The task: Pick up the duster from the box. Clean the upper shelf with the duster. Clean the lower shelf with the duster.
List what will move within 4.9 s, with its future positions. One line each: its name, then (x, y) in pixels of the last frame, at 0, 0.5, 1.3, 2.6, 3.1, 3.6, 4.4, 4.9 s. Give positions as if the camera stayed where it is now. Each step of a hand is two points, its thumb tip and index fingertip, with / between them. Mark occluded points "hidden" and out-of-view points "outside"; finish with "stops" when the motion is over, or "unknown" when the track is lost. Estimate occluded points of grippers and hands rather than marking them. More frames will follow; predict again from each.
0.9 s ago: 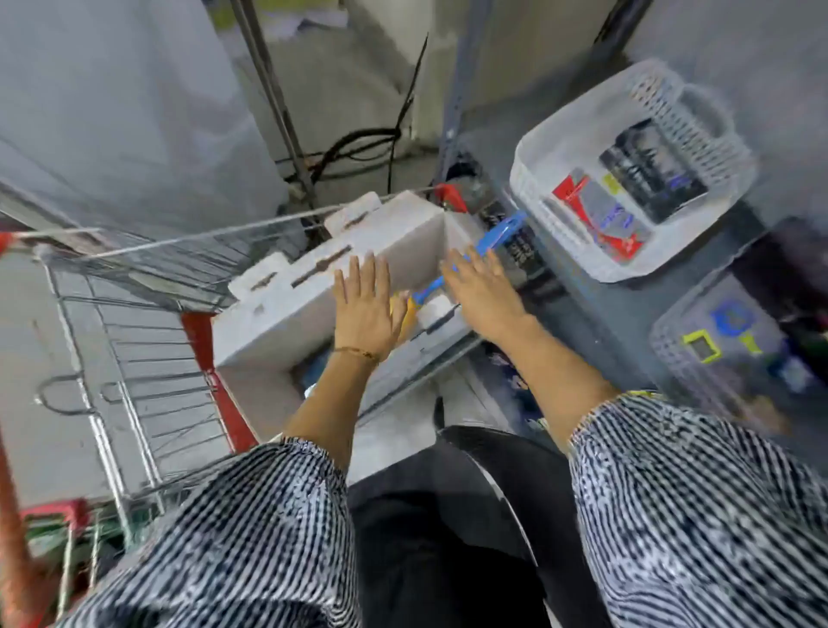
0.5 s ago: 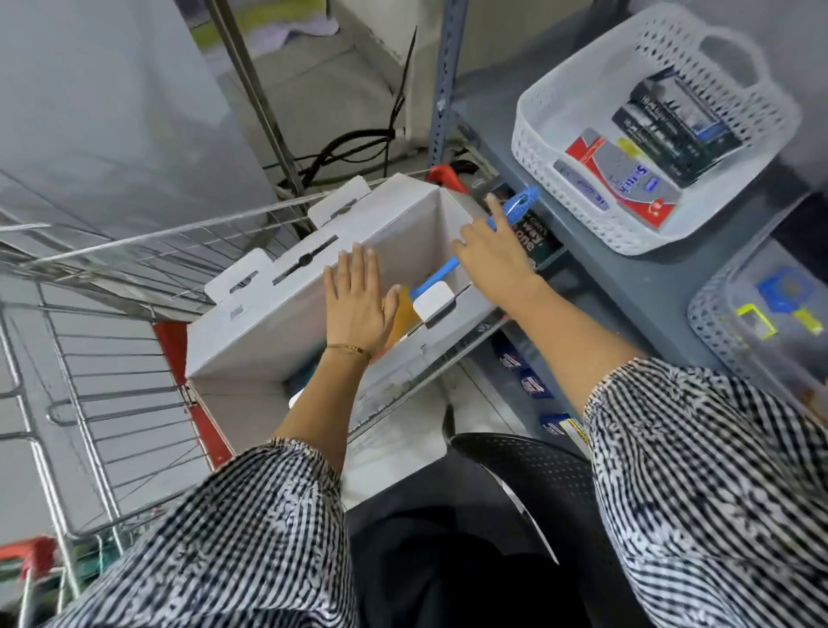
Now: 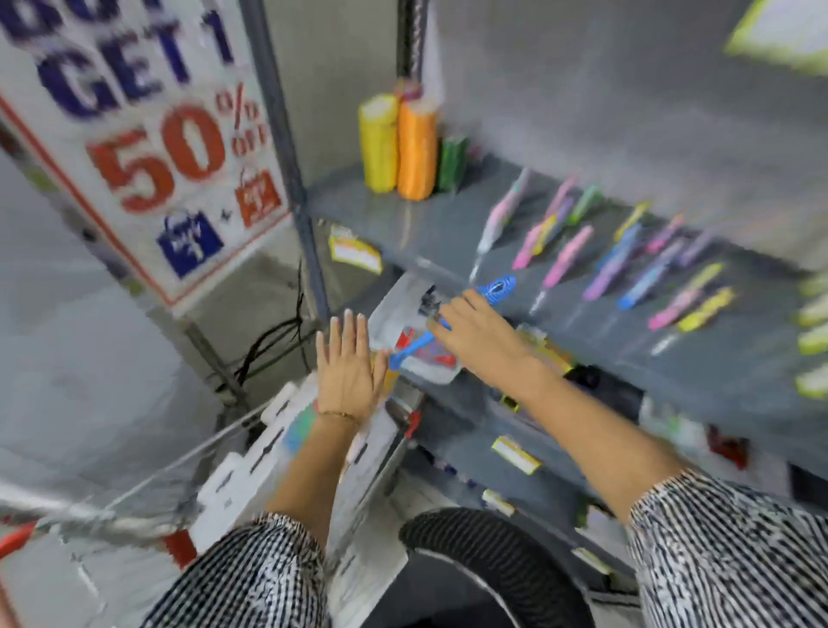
rainbow duster with blue handle: (376, 375) hidden hidden hidden hidden hidden hidden outside
left hand: (381, 347)/(356, 319) outside outside outside outside outside outside outside

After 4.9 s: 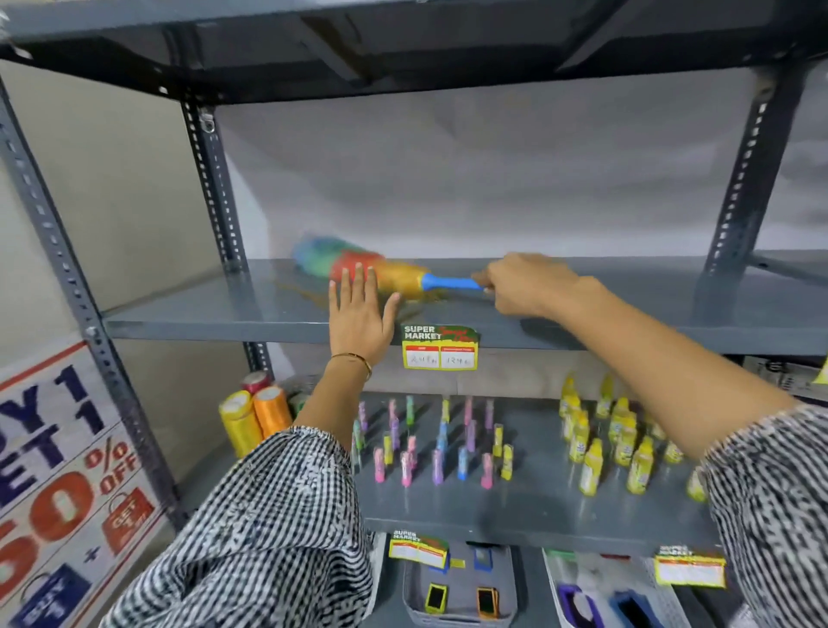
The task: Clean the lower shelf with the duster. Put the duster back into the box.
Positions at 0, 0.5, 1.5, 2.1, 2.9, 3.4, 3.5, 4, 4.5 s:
rainbow duster with blue handle: (397, 277) (357, 249) (308, 264) (365, 287) (166, 405) (239, 552) (240, 597) outside outside
left hand: (394, 295)/(368, 270) (383, 288)/(361, 257) (378, 288)/(351, 251) (370, 289)/(349, 265) (274, 385)/(265, 338) (332, 480)/(321, 438) (323, 512)/(312, 480) outside outside
right hand: (503, 287)/(487, 288) (459, 259)/(444, 258) (423, 258)/(401, 255) (437, 327)/(426, 321) (362, 437)/(344, 428) (419, 485)/(389, 493) (399, 500)/(371, 511) (284, 594)/(284, 599) outside

